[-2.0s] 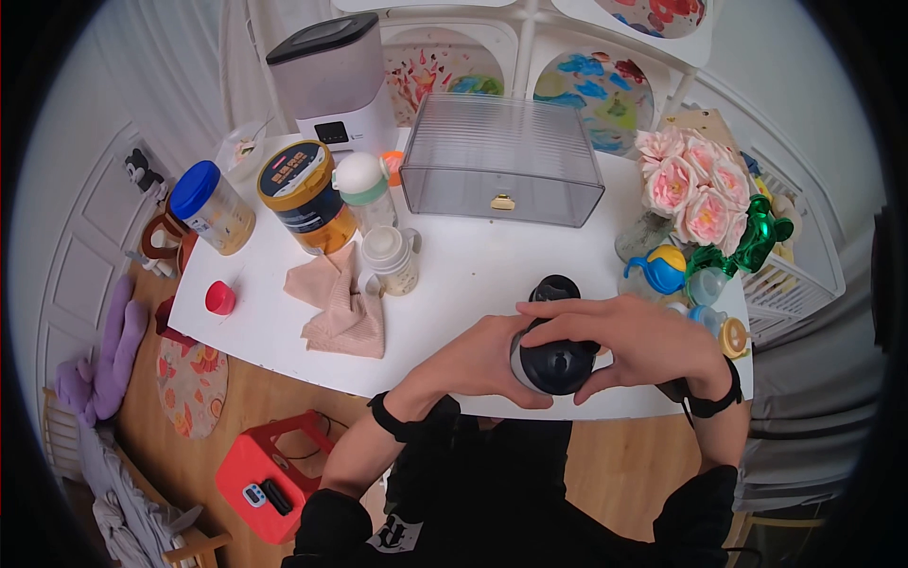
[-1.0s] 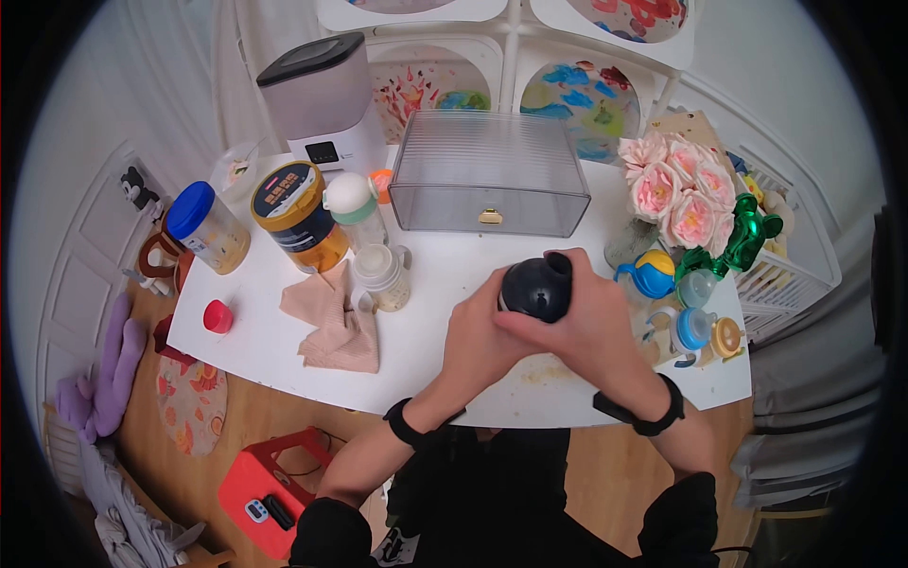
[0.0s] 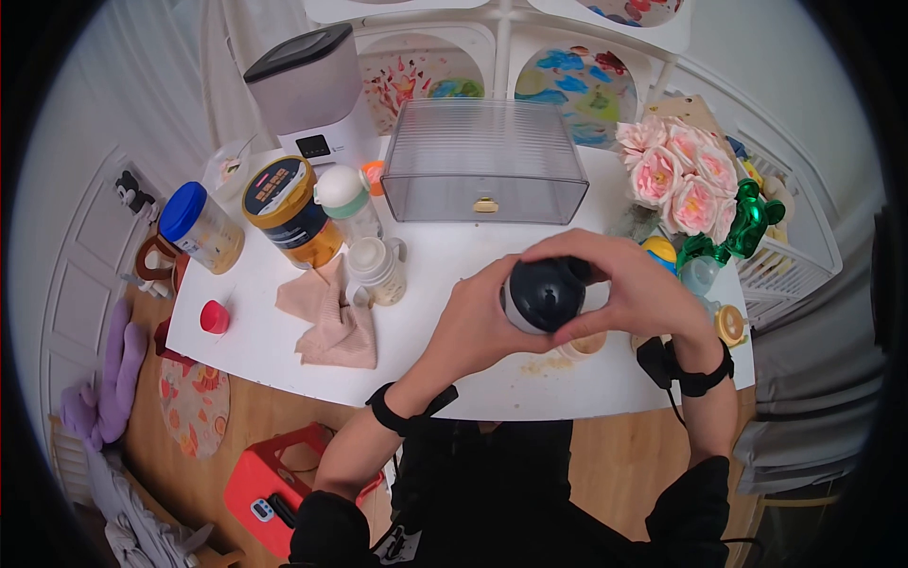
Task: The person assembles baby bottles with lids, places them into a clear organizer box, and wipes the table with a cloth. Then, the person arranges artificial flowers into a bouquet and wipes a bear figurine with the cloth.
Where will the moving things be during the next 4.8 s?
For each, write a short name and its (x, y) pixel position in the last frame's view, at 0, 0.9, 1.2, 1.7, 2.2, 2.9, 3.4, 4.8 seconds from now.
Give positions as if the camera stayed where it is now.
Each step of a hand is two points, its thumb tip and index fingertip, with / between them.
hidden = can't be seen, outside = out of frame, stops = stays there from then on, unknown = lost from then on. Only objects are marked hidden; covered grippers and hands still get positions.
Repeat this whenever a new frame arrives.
black domed spout lid: (546, 293) (557, 300) (561, 287) (552, 273) (545, 265) (547, 296) (550, 306) (481, 330)
translucent formula container: (532, 301) (541, 307) (545, 300) (539, 288) (532, 281) (534, 305) (535, 319) (473, 333)
left hand: (556, 339)/(544, 269) (561, 353)/(548, 284) (571, 333)/(546, 266) (573, 327)/(545, 267) (568, 328)/(541, 262) (568, 346)/(541, 267) (562, 355)/(539, 275) (485, 361)/(483, 309)
right hand: (559, 339)/(534, 247) (554, 348)/(549, 276) (540, 300)/(590, 269) (531, 314)/(577, 258) (528, 323)/(546, 250) (549, 360)/(538, 260) (556, 358)/(581, 254) (503, 356)/(473, 311)

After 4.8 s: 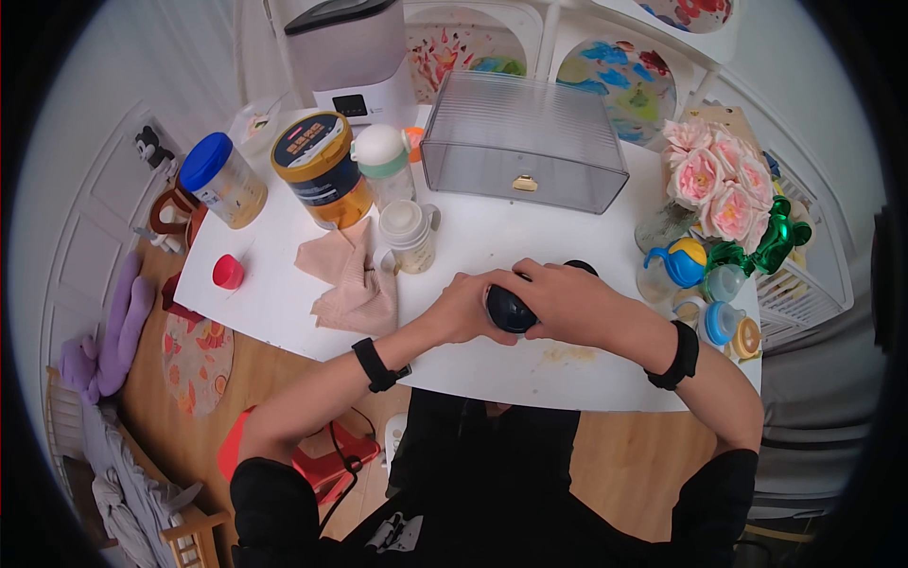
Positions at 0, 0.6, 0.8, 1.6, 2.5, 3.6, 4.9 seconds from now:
black domed spout lid: (511, 308) (500, 300) (508, 304) (495, 300) (495, 257) stops
translucent formula container: (501, 311) (489, 305) (496, 309) (485, 304) (491, 271) stops
black flat-topped container: (579, 271) (579, 271) (579, 271) (579, 271) (579, 271) (575, 259) (555, 260)
small beige cup: hidden hidden hidden hidden (629, 317) (635, 310) (603, 259)
left hand: (510, 341)/(513, 288) (498, 344)/(503, 290) (496, 344)/(504, 289) (499, 342)/(500, 291) (485, 307)/(466, 230) (567, 288)/(578, 233) (324, 285)/(304, 234)
right hand: (530, 337)/(506, 287) (503, 331)/(508, 287) (526, 320)/(539, 286) (494, 322)/(515, 296) (627, 348)/(637, 296) (628, 338)/(647, 287) (606, 292)/(624, 245)

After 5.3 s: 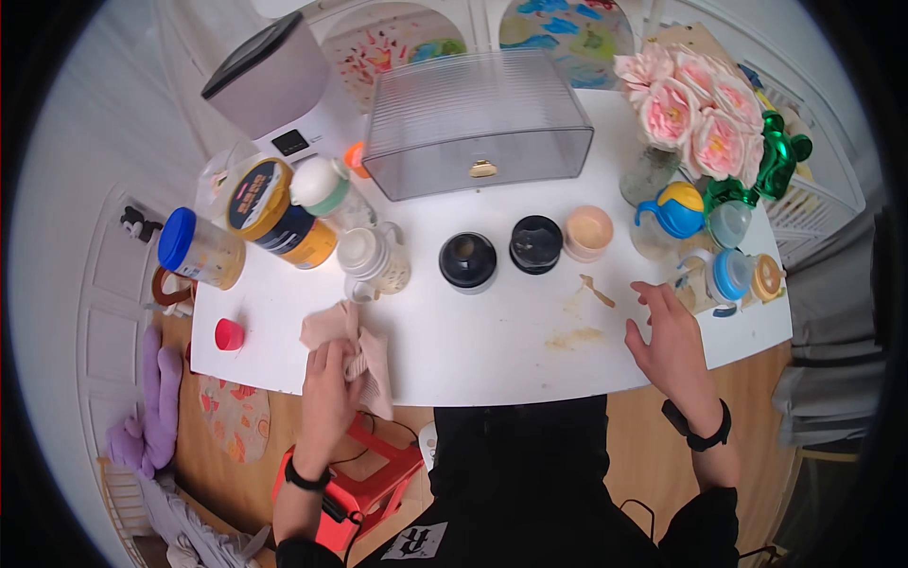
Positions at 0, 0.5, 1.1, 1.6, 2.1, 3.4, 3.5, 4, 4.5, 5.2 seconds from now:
small beige cup: (587, 231) (588, 229) (657, 343) (639, 406) hidden (658, 407) (649, 404) (661, 401) (675, 396) (627, 331)
pink cloth: (352, 352) (459, 353) (546, 339) (560, 340) (624, 365) (592, 335) (567, 349) (675, 415) (606, 341) (517, 348)
left hand: (358, 378)/(350, 353) (483, 390)/(479, 365) (552, 374)/(570, 319) (565, 380)/(585, 306) (630, 384)/(648, 344) (591, 374)/(612, 305) (578, 394)/(599, 331) (675, 454)/(703, 423) (618, 349)/(638, 289) (521, 347)/(525, 291)
right hand: (633, 325)/(637, 287) (580, 258)/(606, 199) (644, 377)/(669, 315) (623, 425)/(655, 388) (631, 396)/(661, 371) (636, 415)/(671, 396) (629, 414)/(662, 393) (668, 426)/(666, 412) (650, 417)/(692, 376) (615, 393)/(674, 328)

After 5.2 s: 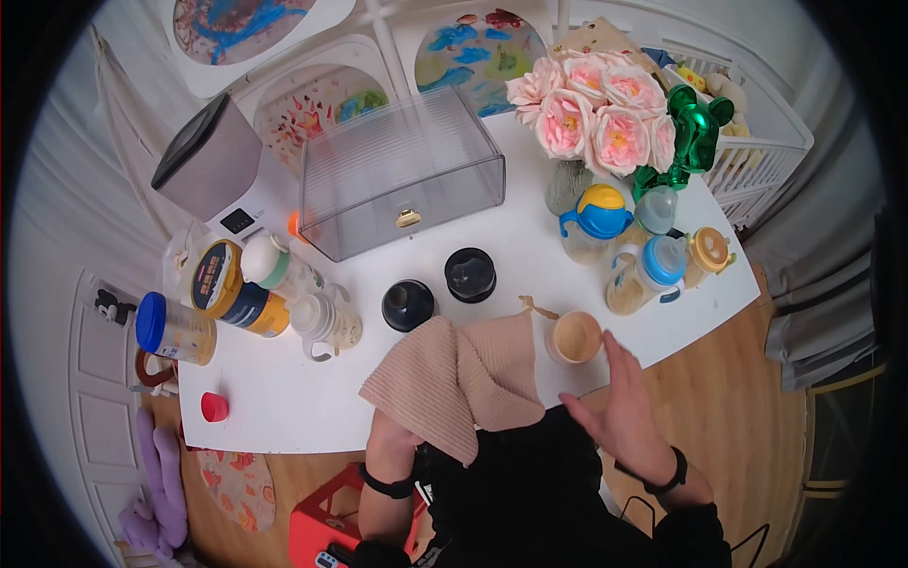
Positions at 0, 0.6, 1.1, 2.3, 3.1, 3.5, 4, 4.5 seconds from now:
small beige cup: (575, 338) (575, 338) (575, 338) (546, 437) (594, 412) (595, 402) (609, 433) (460, 375)
pink cloth: (457, 378) (687, 396) (672, 331) (523, 327) (629, 391) (650, 384) (673, 380) (535, 297)
left hand: (456, 377)/(455, 325) (660, 415)/(640, 349) (471, 435)/(448, 384) (546, 465)/(556, 425) (598, 436)/(601, 396) (600, 426)/(598, 394) (605, 456)/(613, 410) (487, 404)/(445, 349)
right hand: (570, 400)/(612, 327) (681, 404)/(683, 365) (679, 327)/(680, 300) (541, 323)/(513, 300) (635, 399)/(628, 366) (652, 393)/(648, 363) (683, 391)/(685, 357) (563, 317)/(554, 279)

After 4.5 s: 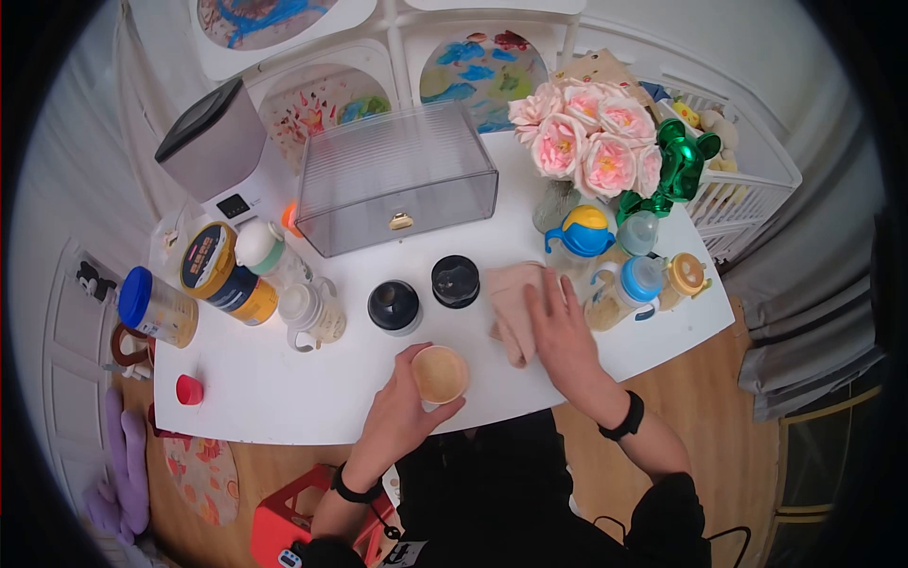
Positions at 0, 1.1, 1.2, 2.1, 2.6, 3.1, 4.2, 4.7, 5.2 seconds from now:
small beige cup: (440, 375) (490, 355) (494, 353) (501, 349) stops
pink cloth: (516, 307) (526, 278) stops
baby bottle with blue and white handles: (616, 297) (616, 297) (616, 297) (526, 391) (492, 436) (432, 383) (454, 357) (463, 354) (479, 348)
blue bottle cap with clear cover: (643, 277) (643, 277) (643, 277) (588, 360) (538, 389) (567, 328) (558, 334) stops
left hand: (466, 403)/(428, 348) (506, 382)/(473, 333) (508, 380)/(477, 330) (535, 440)/(507, 364) (479, 481)/(490, 425) (428, 422)/(405, 364) (416, 389)/(429, 337) (425, 388)/(461, 328) (460, 378)/(489, 306)
right hand: (542, 327)/(537, 289) (659, 338)/(664, 320) (674, 329)/(685, 308) (539, 408)/(587, 331) (514, 436)/(506, 361) (544, 361)/(552, 296) (562, 363)/(581, 308) (501, 383)/(510, 320) (502, 379)/(521, 314)

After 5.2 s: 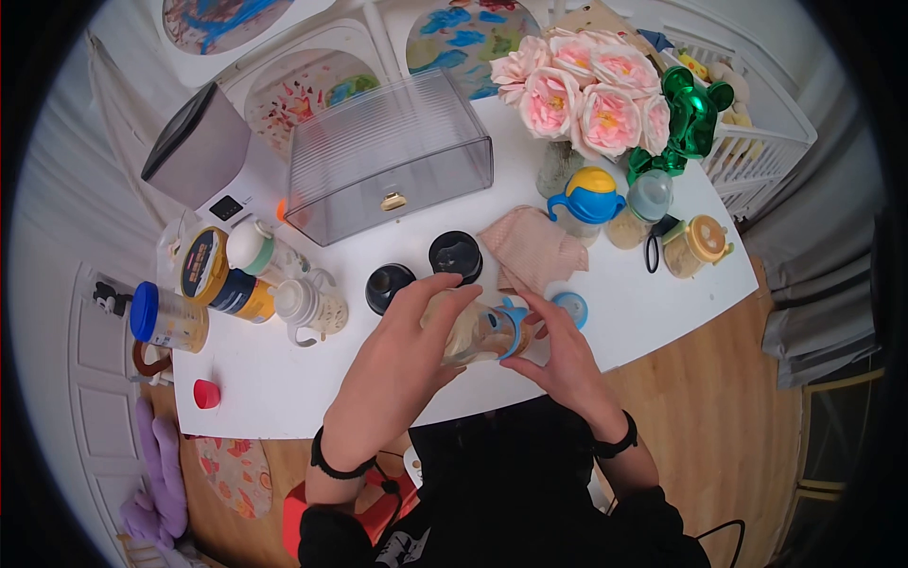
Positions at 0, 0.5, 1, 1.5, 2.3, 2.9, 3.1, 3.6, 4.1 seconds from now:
baby bottle with blue and white handles: (480, 332) (516, 326) (540, 338) (493, 386) (397, 343) (447, 394) (435, 400) (430, 388) (433, 381)
blue bottle cap with clear cover: (569, 310) (569, 310) (569, 310) (569, 310) (567, 311) (519, 368) (489, 383) (482, 357) (493, 345)
left hand: (456, 369)/(478, 292) (503, 375)/(534, 291) (467, 415)/(461, 313) (435, 399)/(450, 367) (428, 402)/(374, 334) (442, 428)/(432, 365) (430, 435)/(425, 375) (439, 418)/(422, 359) (433, 408)/(417, 350)
right hand: (508, 363)/(523, 293) (497, 365)/(531, 295) (500, 372)/(541, 309) (504, 364)/(524, 334) (556, 342)/(582, 284) (519, 405)/(518, 336) (503, 416)/(482, 360) (468, 396)/(485, 333) (473, 379)/(497, 331)

